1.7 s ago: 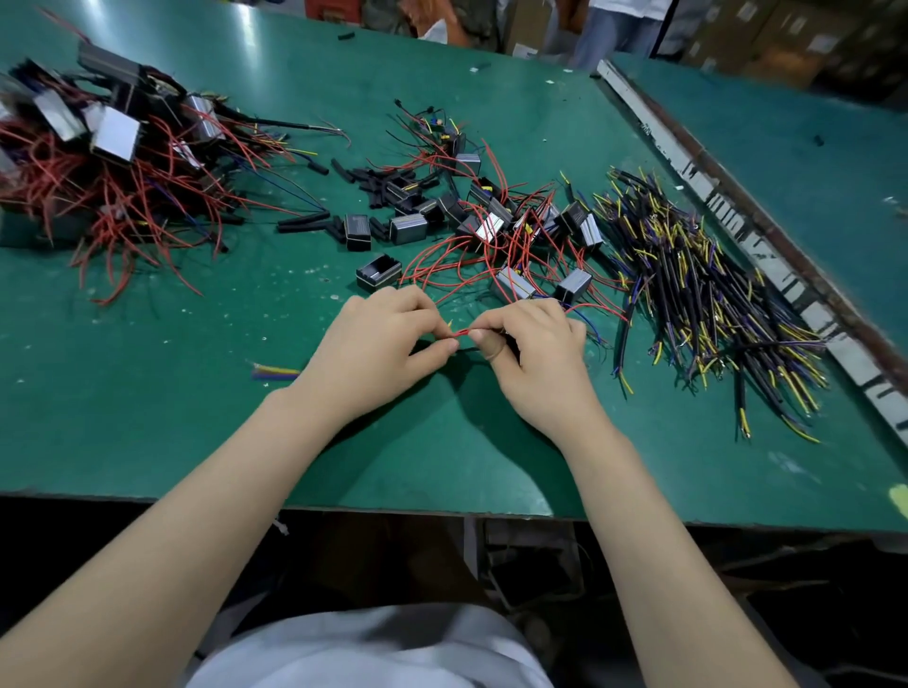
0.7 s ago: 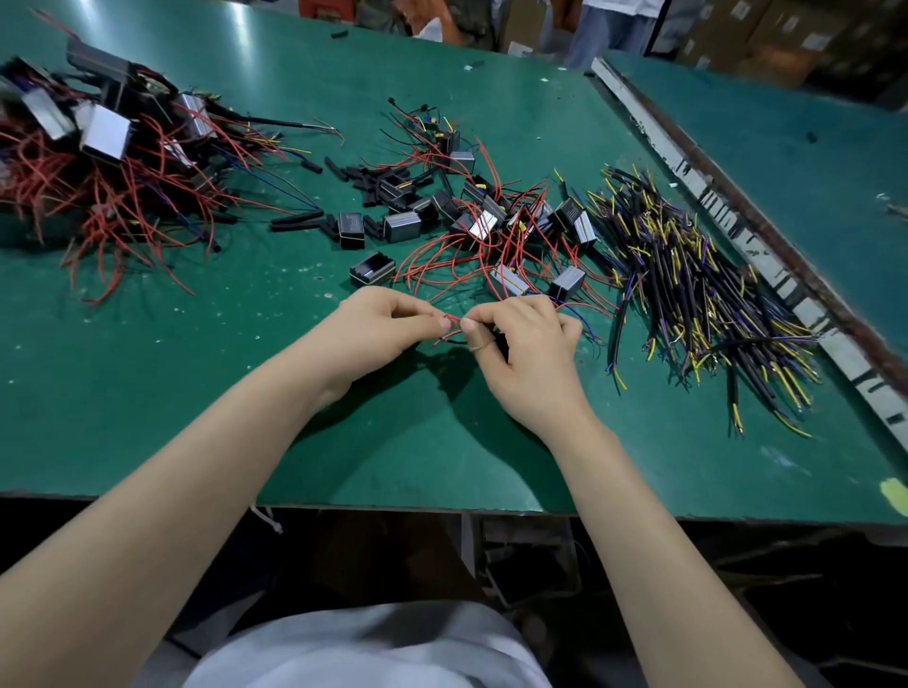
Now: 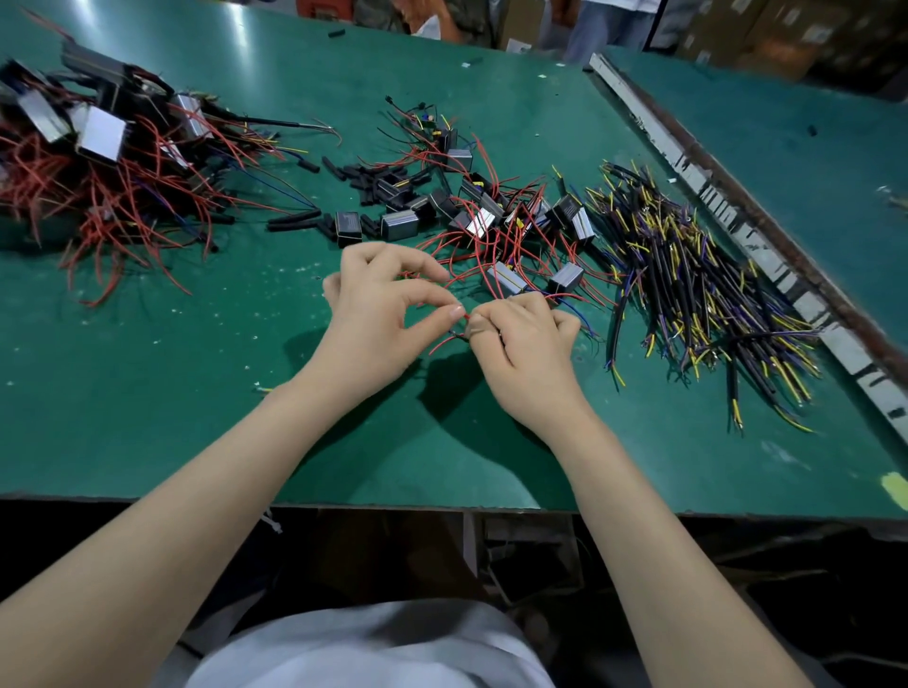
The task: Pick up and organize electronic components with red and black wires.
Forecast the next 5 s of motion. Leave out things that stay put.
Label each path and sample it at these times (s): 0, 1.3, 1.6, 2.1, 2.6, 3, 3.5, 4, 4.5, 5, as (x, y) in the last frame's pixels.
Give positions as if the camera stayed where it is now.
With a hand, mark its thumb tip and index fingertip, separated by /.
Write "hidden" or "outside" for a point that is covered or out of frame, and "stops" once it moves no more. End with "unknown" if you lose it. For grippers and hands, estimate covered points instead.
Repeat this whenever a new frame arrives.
black module assembly with red wires: hidden (530, 344) hidden hidden hidden hidden (509, 360) (498, 360) (478, 364) (471, 356)
black sleeved cable with yellow and purple leads: hidden (304, 349) (407, 337) (360, 368) (357, 368) (389, 358) (425, 347) (243, 372) (235, 378) (217, 382)
left hand: (464, 306)/(460, 311) (459, 300)/(455, 305) (457, 285)/(465, 306) (471, 309)/(465, 338) (466, 338)/(431, 327) (461, 312)/(446, 312) (426, 319)/(417, 317) (406, 337)/(402, 333) (401, 340)/(394, 308) (396, 306)/(396, 299)
right hand: (479, 314)/(469, 338) (489, 318)/(477, 337) (481, 316)/(474, 335) (471, 315)/(465, 336) (466, 317)/(460, 338) (479, 314)/(470, 338) (514, 302)/(497, 296) (466, 325)/(466, 328) (421, 307)/(422, 309) (428, 295)/(421, 293)

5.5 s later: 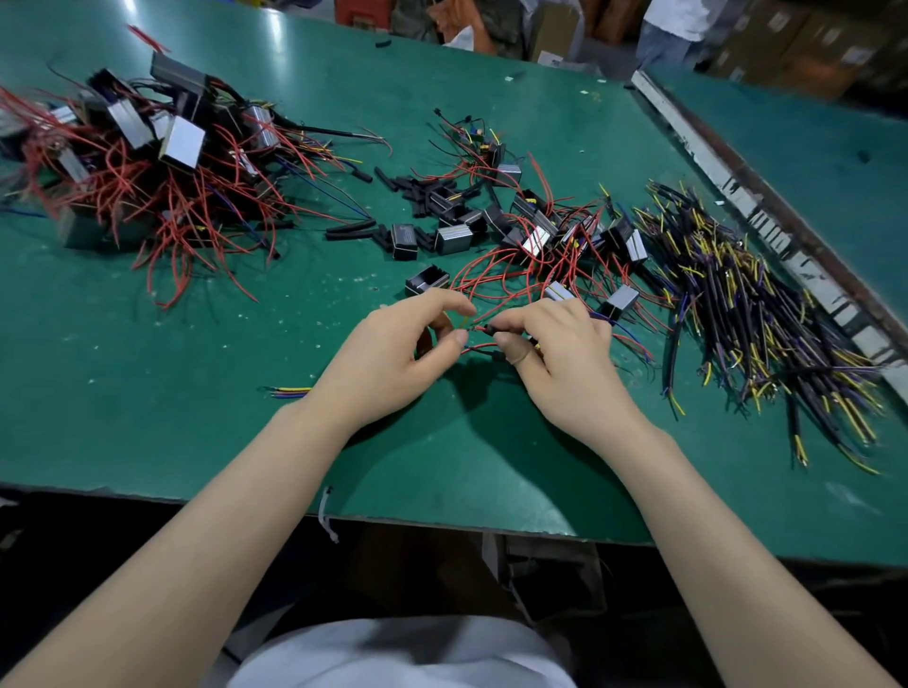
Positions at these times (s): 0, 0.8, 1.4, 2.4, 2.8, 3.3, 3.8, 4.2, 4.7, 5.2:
black module assembly with red wires: hidden hidden hidden hidden (538, 388) (556, 387) (546, 382) (533, 382) hidden hidden
black sleeved cable with yellow and purple leads: (306, 390) (316, 395) (297, 385) (310, 383) (320, 351) (450, 318) (446, 311) stops
left hand: (464, 335)/(475, 312) (469, 336)/(471, 330) (458, 341)/(460, 336) (464, 341)/(443, 322) (461, 328)/(441, 311) (449, 319)/(443, 322) (435, 298)/(430, 306) (441, 298)/(430, 309) (443, 303)/(432, 309) (436, 303)/(423, 311)
right hand: (500, 328)/(488, 323) (496, 342)/(490, 338) (495, 343)/(489, 341) (472, 324)/(466, 317) (465, 313)/(456, 314) (478, 303)/(472, 311) (525, 314)/(528, 319) (510, 337)/(510, 328) (492, 320)/(490, 318) (487, 321)/(477, 315)

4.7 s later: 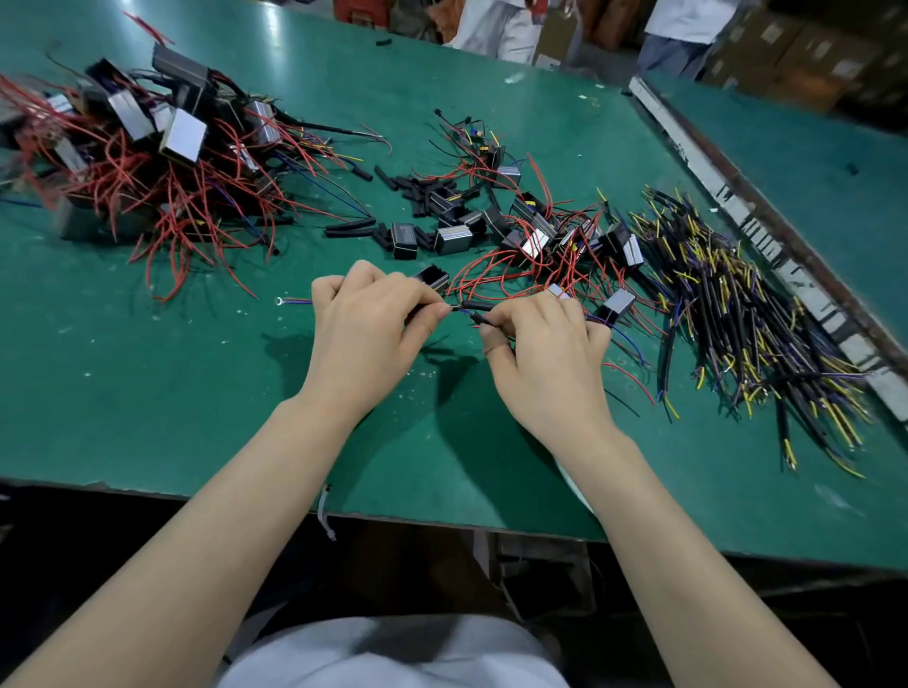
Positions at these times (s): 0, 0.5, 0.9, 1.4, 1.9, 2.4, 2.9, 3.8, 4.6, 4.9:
black sleeved cable with yellow and purple leads: (451, 306) (448, 307) (459, 306) (468, 316) (432, 313) (426, 296) (416, 298) (418, 301) (427, 302) (426, 303)
left hand: (444, 302)/(433, 307) (437, 302)/(423, 309) (432, 313)/(450, 305) (440, 325)/(460, 316) (441, 316)/(451, 300) (421, 296)/(419, 295) (424, 299)/(423, 297) (428, 299)/(427, 296) (432, 304)/(439, 297) (431, 303)/(438, 296)
right hand: (493, 319)/(490, 317) (487, 321)/(477, 314) (490, 319)/(481, 310) (489, 322)/(482, 317) (489, 322)/(485, 314) (483, 311)/(476, 308) (462, 314)/(475, 298) (467, 309)/(472, 315) (470, 294)/(467, 301) (474, 287)/(474, 297)

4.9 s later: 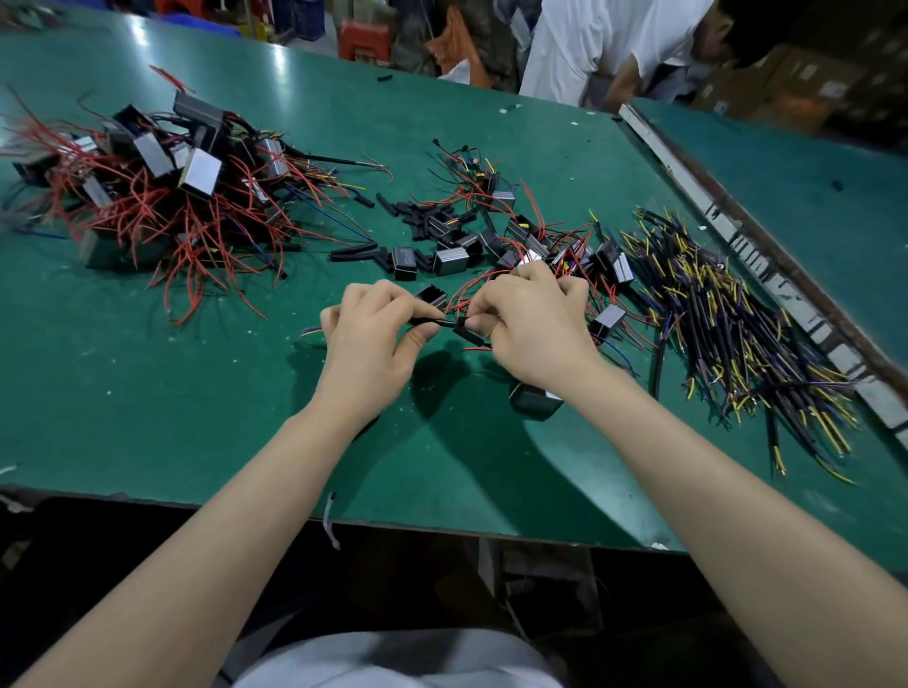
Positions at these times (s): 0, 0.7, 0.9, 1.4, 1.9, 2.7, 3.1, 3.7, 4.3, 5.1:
black module assembly with red wires: (535, 399) (471, 383) (445, 334) (366, 273) (315, 75) (256, 127) stops
black sleeved cable with yellow and purple leads: (426, 321) (372, 249) (403, 209) (434, 187) (334, 23) hidden hidden hidden hidden hidden
left hand: (430, 321)/(436, 314) (413, 267)/(417, 261) (391, 268)/(373, 244) (391, 264)/(382, 270) (346, 75)/(297, 72) (345, 248)/(343, 212) (494, 285)/(496, 261) (516, 327)/(539, 306) (497, 315)/(510, 293) (514, 303)/(531, 297)
right hand: (471, 305)/(471, 314) (439, 317)/(460, 342) (438, 256)/(427, 290) (383, 215)/(371, 212) (382, 255)/(374, 246) (431, 259)/(435, 240) (509, 277)/(511, 254) (648, 355)/(662, 335) (548, 309)/(556, 308) (534, 330)/(534, 303)

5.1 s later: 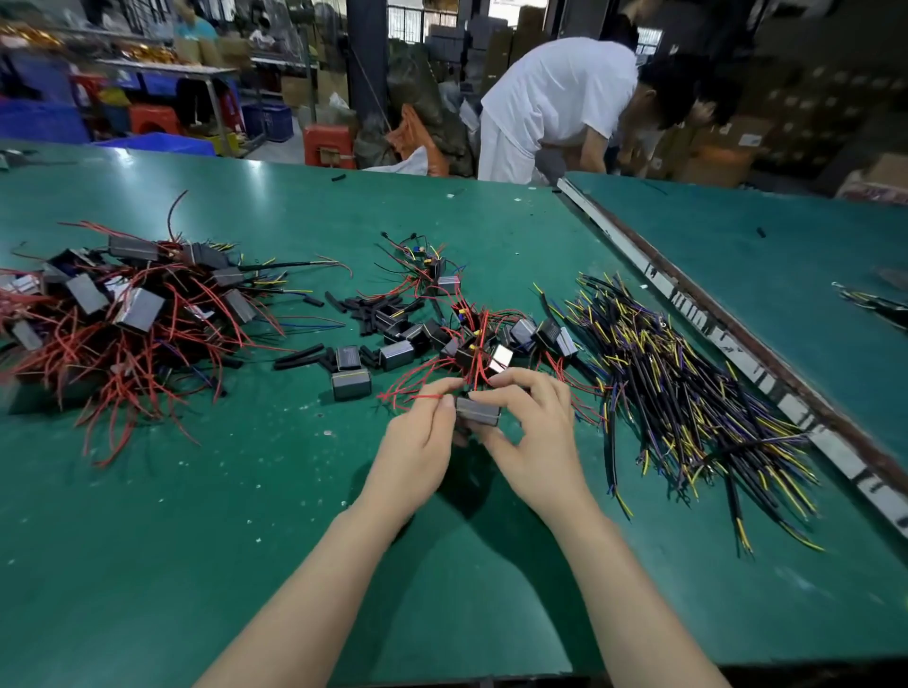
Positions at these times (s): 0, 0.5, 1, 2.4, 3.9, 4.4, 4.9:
pair of black modules with red and black wires: (477, 411) (429, 408) (463, 458) (496, 348) (484, 456) (488, 435) (459, 456)
left hand: (452, 398)/(469, 389) (437, 441)/(448, 381) (471, 401)/(487, 413) (489, 250)/(498, 261) (485, 410)/(484, 413) (472, 397)/(466, 404) (426, 382)/(430, 383)
right hand: (476, 423)/(471, 396) (524, 385)/(523, 362) (494, 422)/(475, 394) (495, 397)/(498, 405) (476, 392)/(468, 393) (504, 377)/(496, 379) (460, 390)/(452, 373)

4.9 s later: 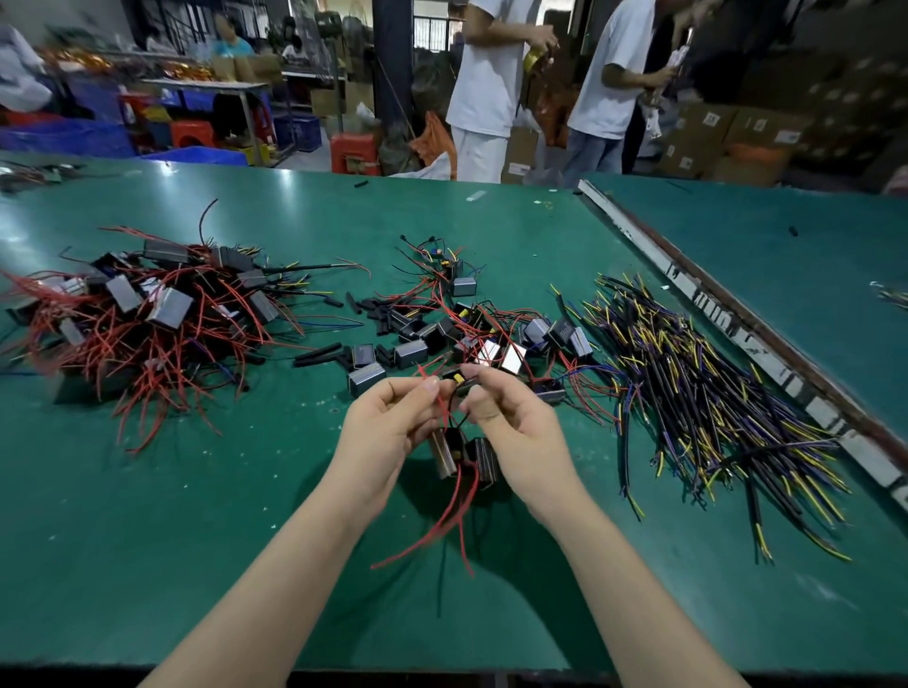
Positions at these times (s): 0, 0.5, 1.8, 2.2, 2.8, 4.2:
pair of black modules with red and black wires: (463, 454) (397, 439) (382, 472) (399, 462) (396, 465) (391, 472)
left hand: (434, 381)/(438, 382) (374, 372)/(375, 372) (372, 383)/(379, 397) (408, 396)/(409, 393) (399, 395)/(404, 408) (388, 394)/(398, 404)
right hand: (466, 389)/(458, 372) (400, 354)/(388, 361) (381, 381)/(378, 385) (416, 361)/(409, 371) (405, 368)/(390, 372) (430, 346)/(411, 381)

